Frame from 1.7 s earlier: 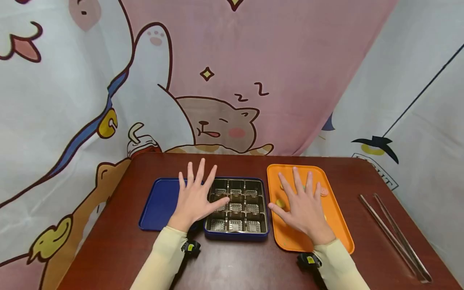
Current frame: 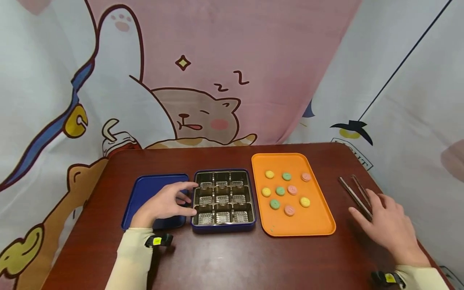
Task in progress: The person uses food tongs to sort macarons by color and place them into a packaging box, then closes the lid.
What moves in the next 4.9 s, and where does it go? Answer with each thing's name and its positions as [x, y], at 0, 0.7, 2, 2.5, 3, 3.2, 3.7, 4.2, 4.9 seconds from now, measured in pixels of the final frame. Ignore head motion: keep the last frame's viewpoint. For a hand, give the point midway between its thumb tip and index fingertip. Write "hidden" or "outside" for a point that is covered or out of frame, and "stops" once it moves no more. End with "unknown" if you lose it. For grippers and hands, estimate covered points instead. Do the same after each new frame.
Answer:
metal food tongs: [366, 210] [369, 210] [349, 204] [335, 214] [332, 219] [331, 220] [332, 221] [330, 219] [313, 214]
yellow macaron: [305, 202] [305, 202] [305, 202] [305, 202] [305, 202] [305, 202] [303, 201] [302, 199] [284, 195]
right hand: [366, 200] [384, 224] [366, 214] [353, 226] [350, 232] [351, 233] [353, 237] [351, 236] [336, 229]

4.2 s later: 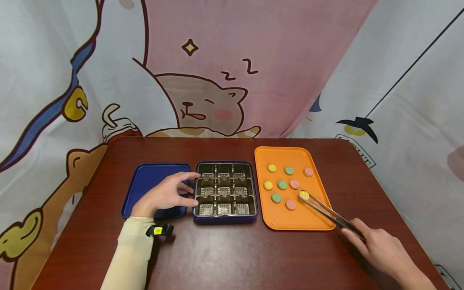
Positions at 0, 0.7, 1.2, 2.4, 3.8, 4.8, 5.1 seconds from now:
metal food tongs: [334, 217] [319, 211] [299, 210] [246, 209] [251, 206] [293, 196] [298, 197]
yellow macaron: [304, 195] [286, 190] [266, 191] [213, 202] [207, 210] stops
right hand: [352, 233] [338, 226] [317, 223] [268, 218] [274, 217] [314, 209] [318, 211]

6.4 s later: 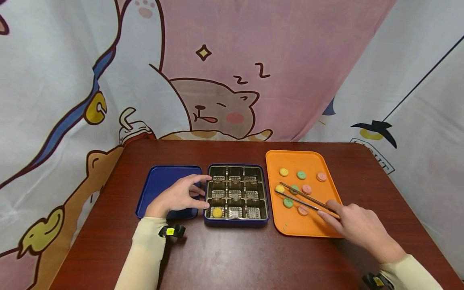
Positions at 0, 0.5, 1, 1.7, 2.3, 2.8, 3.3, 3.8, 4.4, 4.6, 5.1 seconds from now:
metal food tongs: [310, 203] [309, 203] [309, 203] [310, 204] [310, 201] [306, 196] [292, 195] [271, 196] [252, 197] stops
yellow macaron: [280, 189] [280, 189] [279, 189] [279, 189] [279, 185] [275, 179] [259, 180] [239, 184] [220, 189] [219, 189] [217, 194]
right hand: [329, 213] [330, 214] [330, 214] [330, 216] [331, 214] [330, 213] [310, 206] [293, 207] [276, 208] stops

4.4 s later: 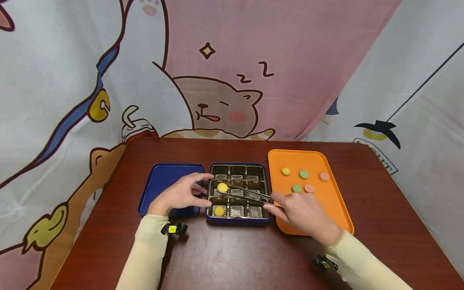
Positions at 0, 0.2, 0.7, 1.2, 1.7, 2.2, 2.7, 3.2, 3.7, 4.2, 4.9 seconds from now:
metal food tongs: [254, 196] [253, 196] [252, 195] [254, 196] [260, 194] [272, 192] [289, 188] [301, 184] [307, 182] stops
right hand: [278, 208] [277, 208] [276, 207] [278, 208] [284, 207] [293, 205] [307, 198] [321, 200] [326, 198] stops

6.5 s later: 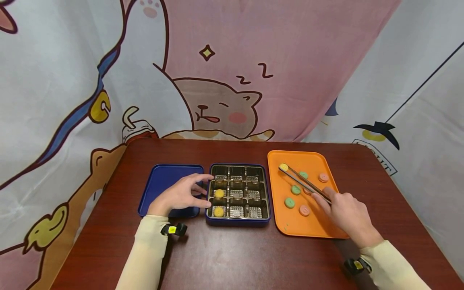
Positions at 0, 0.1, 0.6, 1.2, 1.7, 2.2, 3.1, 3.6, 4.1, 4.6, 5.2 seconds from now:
metal food tongs: [307, 184] [307, 183] [302, 182] [286, 182] [267, 183] [253, 182] [252, 180] [255, 180] [274, 182] [298, 187] [314, 198]
yellow macaron: [283, 168] [283, 166] [276, 164] [259, 165] [239, 168] [226, 169] [219, 178] stops
right hand: [325, 199] [325, 199] [320, 198] [304, 197] [287, 197] [274, 195] [272, 194] [278, 195] [295, 198] [318, 202] [335, 213]

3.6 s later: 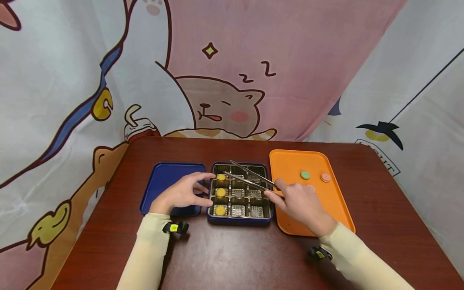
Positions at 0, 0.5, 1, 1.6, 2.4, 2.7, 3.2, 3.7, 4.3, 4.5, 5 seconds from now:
metal food tongs: [257, 179] [276, 181] [300, 186] [316, 197] [326, 204] [326, 205] [326, 206] [326, 207] [326, 207] [326, 207] [324, 204]
right hand: [280, 194] [298, 198] [321, 202] [338, 213] [347, 221] [347, 222] [347, 222] [346, 223] [346, 223] [345, 223] [343, 220]

